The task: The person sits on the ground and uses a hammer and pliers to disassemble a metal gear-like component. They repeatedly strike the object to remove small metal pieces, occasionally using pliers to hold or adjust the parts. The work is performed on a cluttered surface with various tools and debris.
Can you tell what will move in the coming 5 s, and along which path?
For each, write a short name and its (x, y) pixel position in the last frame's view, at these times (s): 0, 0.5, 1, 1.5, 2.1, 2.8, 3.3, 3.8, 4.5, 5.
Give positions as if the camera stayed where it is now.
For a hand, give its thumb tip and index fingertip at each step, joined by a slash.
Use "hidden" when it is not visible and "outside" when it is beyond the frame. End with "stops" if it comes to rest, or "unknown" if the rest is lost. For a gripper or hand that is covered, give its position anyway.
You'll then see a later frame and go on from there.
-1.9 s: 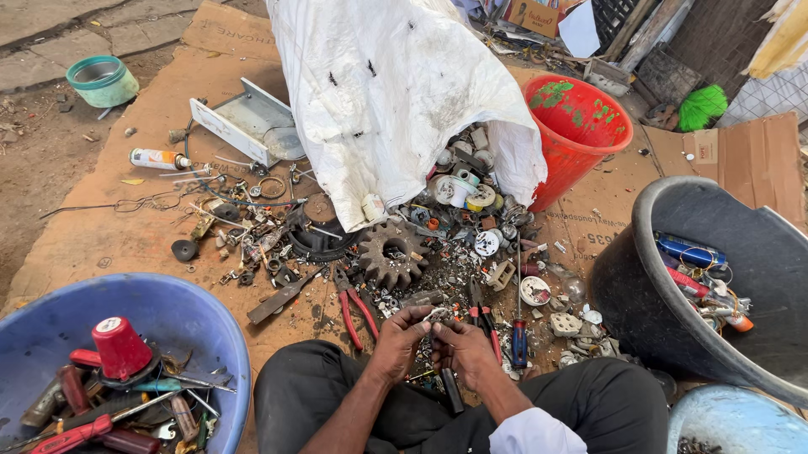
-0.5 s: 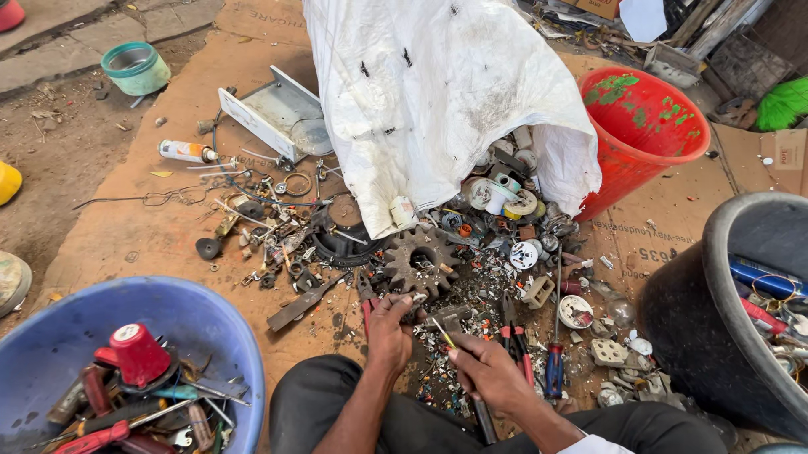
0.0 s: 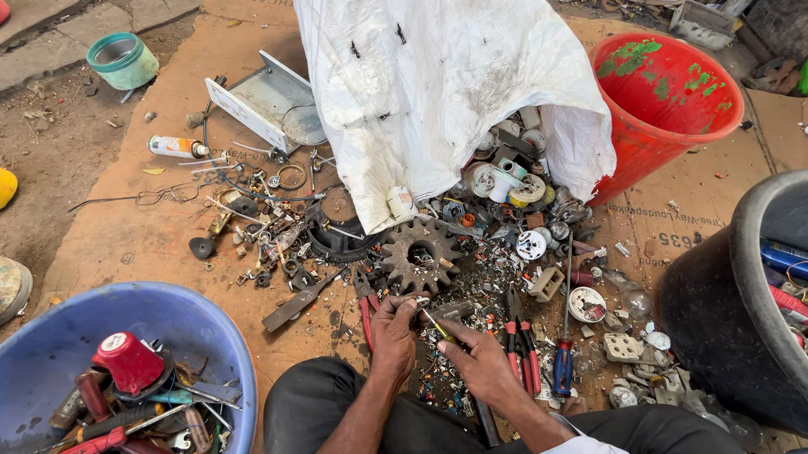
small round metal and ceramic component: (419, 304) (418, 305) (417, 310) (423, 328) (423, 328) (426, 311) (409, 298) (399, 305) (413, 299) (416, 297)
small yellow screwdriver: (442, 332) (442, 331) (447, 337) (465, 367) (457, 364) (448, 332) (430, 380) (431, 396) stops
pliers with pink and black handles: (516, 329) (516, 329) (516, 329) (516, 329) (516, 329) (516, 329) (516, 329) (522, 320) (448, 351) (453, 348)
left hand: (409, 302)/(412, 301) (410, 304)/(414, 303) (410, 310)/(416, 305) (416, 326)/(420, 325) (420, 331)/(426, 331) (420, 314)/(427, 309) (402, 294)/(408, 282) (392, 293)/(392, 295) (409, 296)/(410, 295) (413, 295)/(416, 294)
right hand: (438, 344)/(435, 320) (439, 346)/(442, 322) (442, 348)/(440, 323) (453, 365)/(447, 337) (446, 362)/(448, 338) (450, 343)/(447, 339) (442, 393)/(439, 376) (516, 344)/(521, 343) (468, 408)/(445, 364) (467, 402)/(452, 371)

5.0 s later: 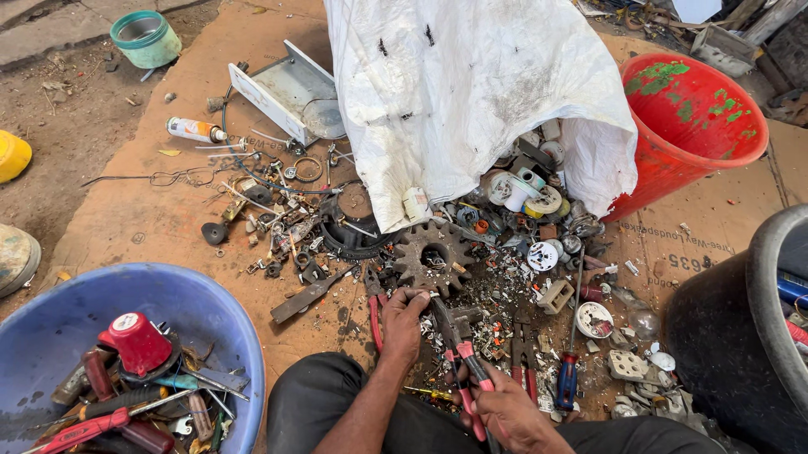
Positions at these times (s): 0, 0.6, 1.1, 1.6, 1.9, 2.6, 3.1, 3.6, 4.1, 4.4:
small round metal and ceramic component: (427, 298) (428, 299) (422, 325) (436, 318) (435, 305) (412, 339) (429, 305) (447, 319) (467, 333) (472, 334)
pliers with pink and black handles: (461, 352) (467, 355) (480, 343) (481, 357) (478, 367) (465, 377) (471, 346) (463, 360) (439, 381) (439, 381)
left hand: (424, 295)/(427, 294) (431, 293)/(441, 295) (427, 313)/(431, 327) (436, 317)/(443, 314) (431, 299)/(435, 312) (432, 298)/(436, 322) (426, 291)/(437, 307) (413, 283)/(416, 316) (463, 322)/(465, 322) (470, 327)/(455, 342)
right hand: (472, 406)/(458, 374) (480, 399)/(477, 357) (505, 370)/(498, 354) (506, 391)/(494, 367) (491, 405)/(485, 389) (489, 409)/(477, 382) (476, 376)/(485, 359) (473, 400)/(470, 385) (474, 340)/(466, 347) (481, 346)/(480, 344)

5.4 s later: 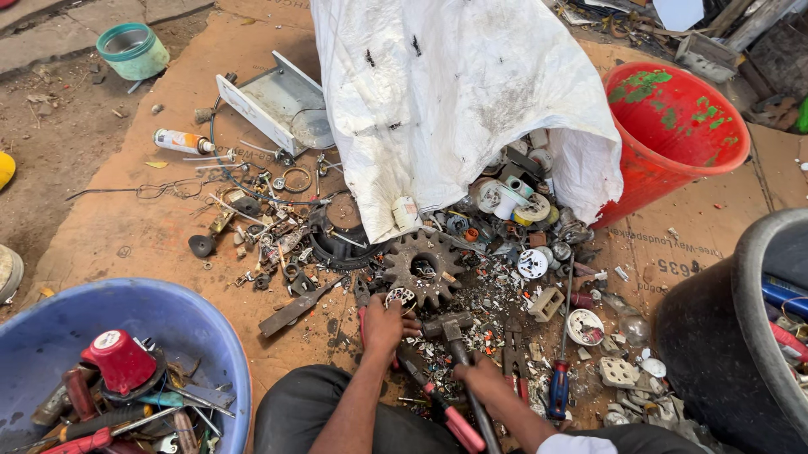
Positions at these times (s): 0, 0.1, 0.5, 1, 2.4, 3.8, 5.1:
hammer with dark handle: (462, 362) (459, 360) (460, 339) (445, 308) (449, 314) (466, 360) (462, 380)
left hand: (397, 300)/(394, 295) (398, 296)/(393, 292) (396, 291)/(388, 294) (398, 294)/(389, 296) (400, 298)/(394, 301) (402, 290)/(397, 283) (414, 325)/(415, 324)
right hand: (454, 375)/(462, 360) (450, 372)/(456, 354) (457, 353)/(473, 321) (443, 327)/(455, 296) (449, 330)/(461, 303) (459, 373)/(464, 379) (437, 445)/(423, 435)

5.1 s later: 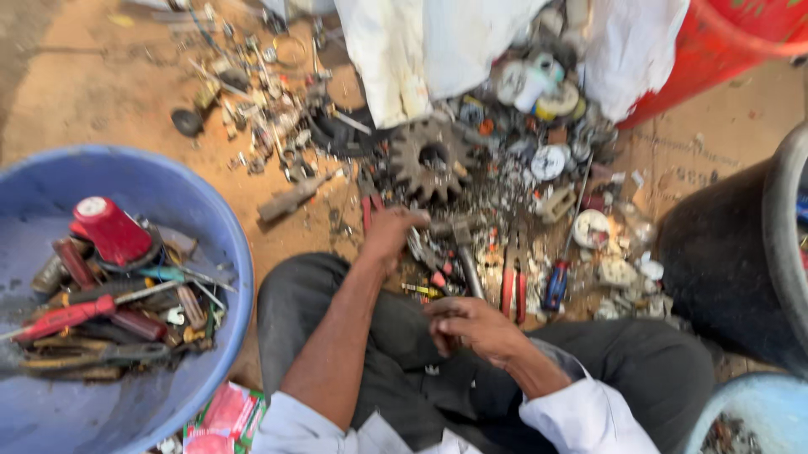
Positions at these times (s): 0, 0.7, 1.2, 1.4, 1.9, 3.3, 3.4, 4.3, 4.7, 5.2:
hammer with dark handle: (468, 262) (468, 262) (468, 262) (468, 262) (471, 257) (456, 186) (461, 170) (446, 178) (465, 171) (468, 235)
left hand: (423, 215)/(423, 214) (458, 234)/(459, 231) (458, 231)/(459, 232) (457, 230)/(459, 230) (434, 201)/(435, 197) (413, 185)/(412, 185) (403, 181)/(403, 182) (390, 181)/(396, 180) (417, 184)/(411, 178) (419, 188)/(413, 182)
right hand: (440, 323)/(427, 315) (470, 243)/(465, 233) (478, 234)/(472, 230) (467, 237)/(463, 232) (464, 235)/(469, 239) (456, 210)/(469, 191) (457, 199)/(474, 173) (455, 209)/(468, 188) (463, 202)/(474, 185) (458, 249)/(462, 256)

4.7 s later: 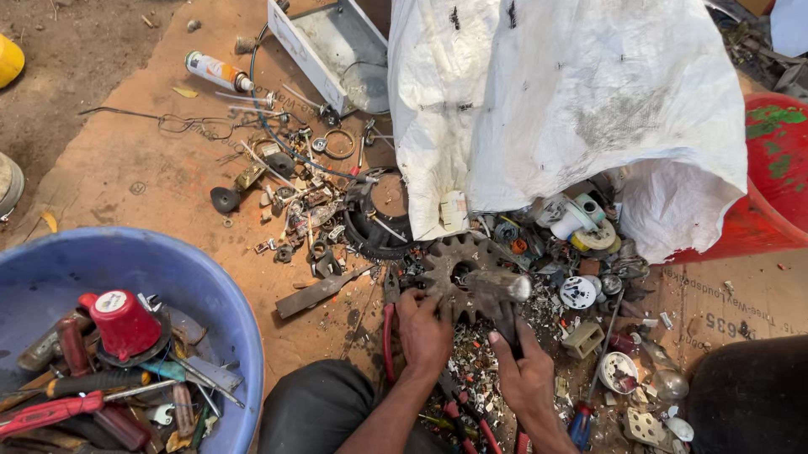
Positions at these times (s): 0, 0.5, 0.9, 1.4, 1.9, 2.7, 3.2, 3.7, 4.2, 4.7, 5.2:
small round metal and ceramic component: hidden hidden hidden hidden hidden (499, 377) (498, 373) (471, 333) (444, 301) stops
hammer with dark handle: (506, 323) (496, 382) (491, 395) (519, 447) (519, 447) (519, 447) (519, 447) (519, 447) (504, 405) (510, 375) (527, 387)
left hand: (445, 307)/(439, 298) (446, 310)/(440, 301) (455, 321)/(453, 317) (426, 314)/(426, 305) (444, 344)/(442, 331) (475, 359)/(483, 351) (486, 368)/(490, 356) (471, 349)/(476, 343) (440, 314)/(438, 310) stops
right hand: (494, 340)/(506, 318) (479, 384)/(481, 390) (487, 393)/(494, 386) (568, 435)/(553, 416) unknown

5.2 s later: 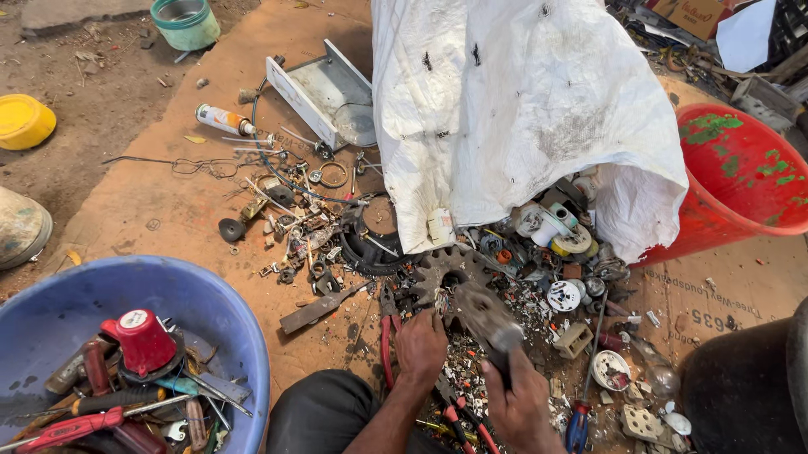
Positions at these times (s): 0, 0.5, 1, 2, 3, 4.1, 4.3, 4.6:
hammer with dark handle: (500, 354) (493, 340) (521, 367) (512, 352) (483, 338) (489, 415) (496, 383) (469, 355)
right hand: (486, 363)/(504, 332) (485, 359)/(498, 336) (494, 368)/(506, 340) (495, 359)/(505, 337) (483, 350)/(498, 323) (479, 407)/(480, 399) (485, 395)/(504, 360) (471, 365)/(486, 329)

